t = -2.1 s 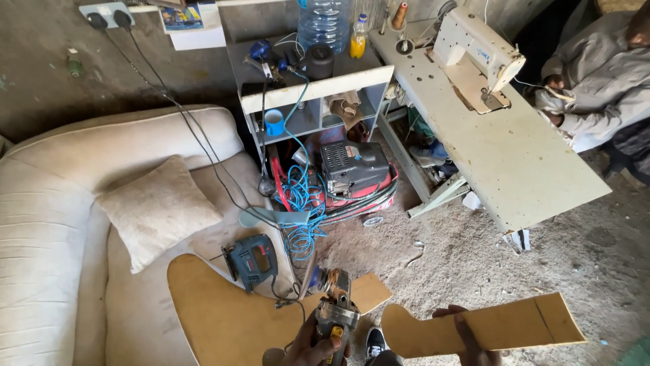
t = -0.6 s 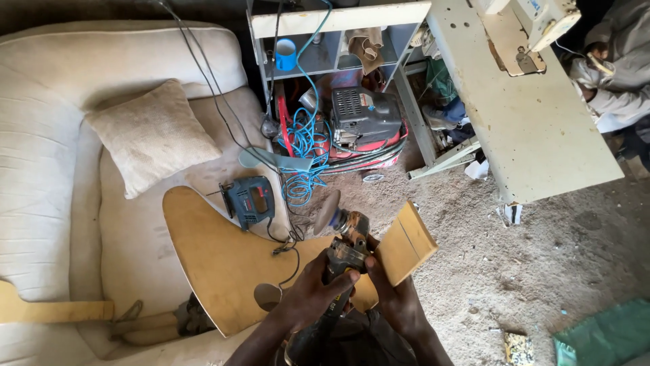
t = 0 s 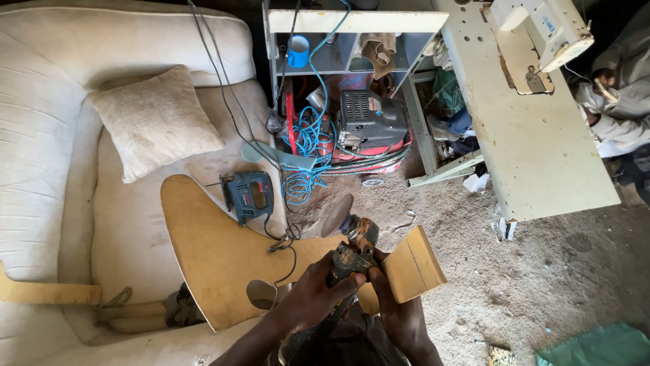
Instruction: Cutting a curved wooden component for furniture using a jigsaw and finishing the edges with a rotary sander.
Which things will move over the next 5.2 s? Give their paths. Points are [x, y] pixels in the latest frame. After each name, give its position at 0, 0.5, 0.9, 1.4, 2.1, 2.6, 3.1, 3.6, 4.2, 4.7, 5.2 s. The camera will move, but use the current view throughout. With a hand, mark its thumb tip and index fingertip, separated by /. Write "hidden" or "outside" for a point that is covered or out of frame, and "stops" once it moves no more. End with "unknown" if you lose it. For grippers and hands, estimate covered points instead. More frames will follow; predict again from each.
angle grinder with sanding disc: [348, 262] [342, 260] [341, 280] [316, 258] [347, 295] [347, 283] [341, 277] [335, 276] [334, 279] [334, 281] [336, 286]
long plywood piece with rounded end: [406, 270] [401, 268] [410, 288] [514, 295] [551, 299] [521, 289] [496, 288] [494, 289] [493, 295] [486, 302] [482, 310]
left hand: [365, 276]/[354, 277] [356, 272]/[347, 272] [332, 294]/[351, 271] [333, 277]/[316, 270] [345, 313]/[352, 311] [349, 311]/[347, 312] [348, 311]/[343, 304] [342, 303]/[343, 289] [339, 308]/[343, 292] [339, 310]/[339, 301] [339, 314]/[341, 306]
right hand: [373, 271]/[372, 246] [367, 270]/[365, 247] [367, 289]/[364, 263] [550, 292]/[512, 265] [527, 284]/[530, 262] [473, 264]/[488, 246] [441, 265]/[457, 247] [448, 266]/[456, 249] [435, 270]/[457, 252] [429, 274]/[450, 260] [427, 282]/[447, 268]

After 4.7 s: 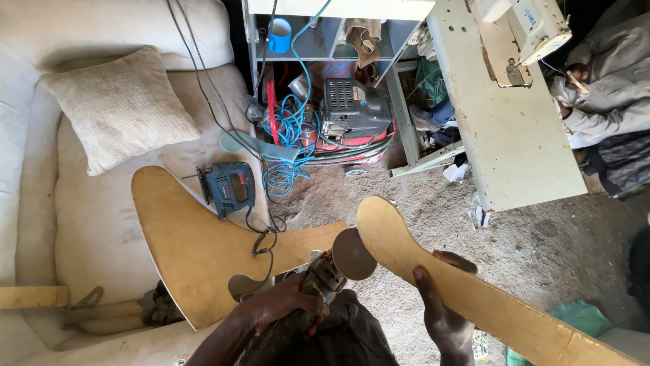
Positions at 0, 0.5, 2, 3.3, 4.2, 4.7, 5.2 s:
long plywood piece with rounded end: [475, 300] [471, 307] [460, 314] [464, 316] [471, 319] [477, 320] [483, 321]
right hand: [419, 272]/[439, 257] [416, 281]/[437, 266] [416, 293]/[438, 280] [421, 298]/[443, 281] [427, 303]/[446, 286] unknown

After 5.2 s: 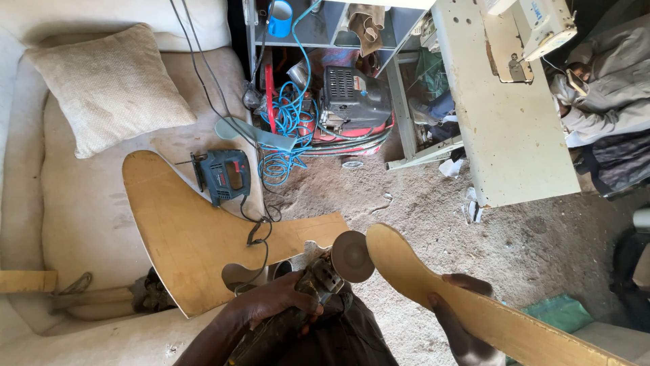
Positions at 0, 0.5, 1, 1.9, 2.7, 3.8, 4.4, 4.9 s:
long plywood piece with rounded end: [481, 315] [487, 316] [491, 314] [502, 311] [506, 306] [512, 300] [511, 290] [512, 278]

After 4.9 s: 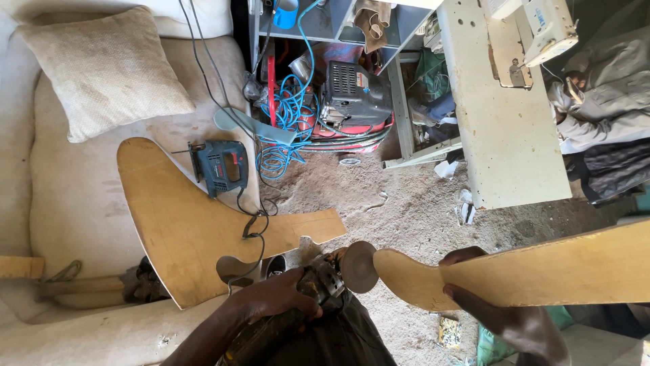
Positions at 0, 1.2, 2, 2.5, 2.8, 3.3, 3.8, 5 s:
long plywood piece with rounded end: [516, 277] [519, 247] [513, 221] [499, 203] [490, 197] [572, 280] [498, 262] [504, 217]
left hand: [320, 310]/[318, 290] [319, 312]/[315, 287] [320, 314]/[312, 289] [320, 315]/[316, 288] [320, 317]/[316, 289] [318, 304]/[323, 275] [323, 309]/[326, 278] [326, 311]/[331, 280]
right hand: [452, 290]/[446, 267] [451, 279]/[443, 267] [442, 282]/[430, 250] [433, 274]/[418, 242] [437, 277]/[424, 247] [556, 288]/[562, 256] [509, 275]/[500, 251] [479, 258]/[491, 230]

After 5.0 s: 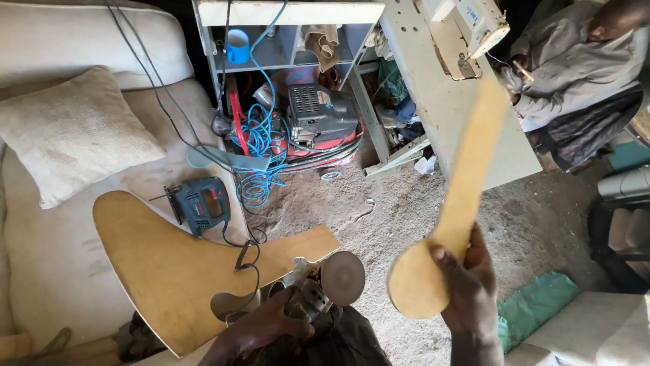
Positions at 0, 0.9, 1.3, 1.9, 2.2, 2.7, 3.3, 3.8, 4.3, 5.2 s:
long plywood piece with rounded end: [459, 203] [393, 160] [388, 163] [367, 169] [358, 171] [353, 172] [349, 174] [344, 177] [341, 180] [329, 191]
right hand: [443, 246]/[452, 217] [387, 252]/[402, 255] [383, 253]/[398, 256] [377, 257]/[392, 259] [374, 258]/[389, 254] [374, 258]/[387, 255] [373, 258]/[386, 255] [373, 257]/[384, 257] [372, 255]/[383, 251] [366, 255]/[373, 247]

